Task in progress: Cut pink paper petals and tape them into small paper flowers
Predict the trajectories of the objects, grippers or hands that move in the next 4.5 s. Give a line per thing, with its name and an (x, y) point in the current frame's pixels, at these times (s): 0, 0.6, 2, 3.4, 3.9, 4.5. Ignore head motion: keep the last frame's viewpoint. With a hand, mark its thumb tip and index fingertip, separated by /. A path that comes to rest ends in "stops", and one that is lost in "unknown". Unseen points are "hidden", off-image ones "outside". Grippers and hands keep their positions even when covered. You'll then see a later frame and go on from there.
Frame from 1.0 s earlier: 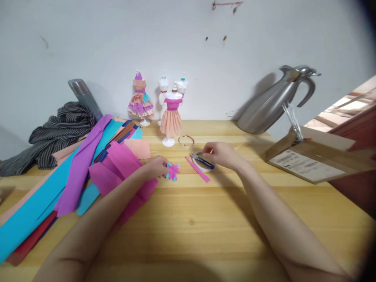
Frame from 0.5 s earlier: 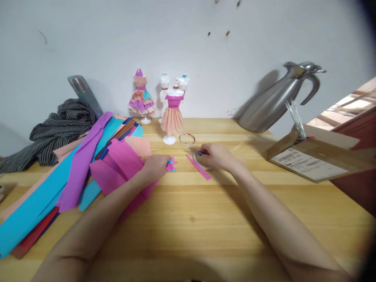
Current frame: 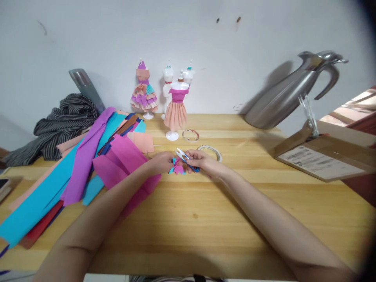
blue-handled scissors: (187, 160) (185, 161) (188, 156) hidden hidden (209, 154)
left hand: (176, 166)/(176, 169) (167, 157)/(167, 158) (174, 146)/(173, 151) (188, 159)/(182, 161) (177, 157)/(176, 159) (166, 156)/(165, 159)
right hand: (184, 161)/(186, 162) (182, 162)/(184, 163) (184, 160)/(190, 159) (190, 157)/(189, 162) (188, 159)/(189, 162) (179, 160)/(178, 164)

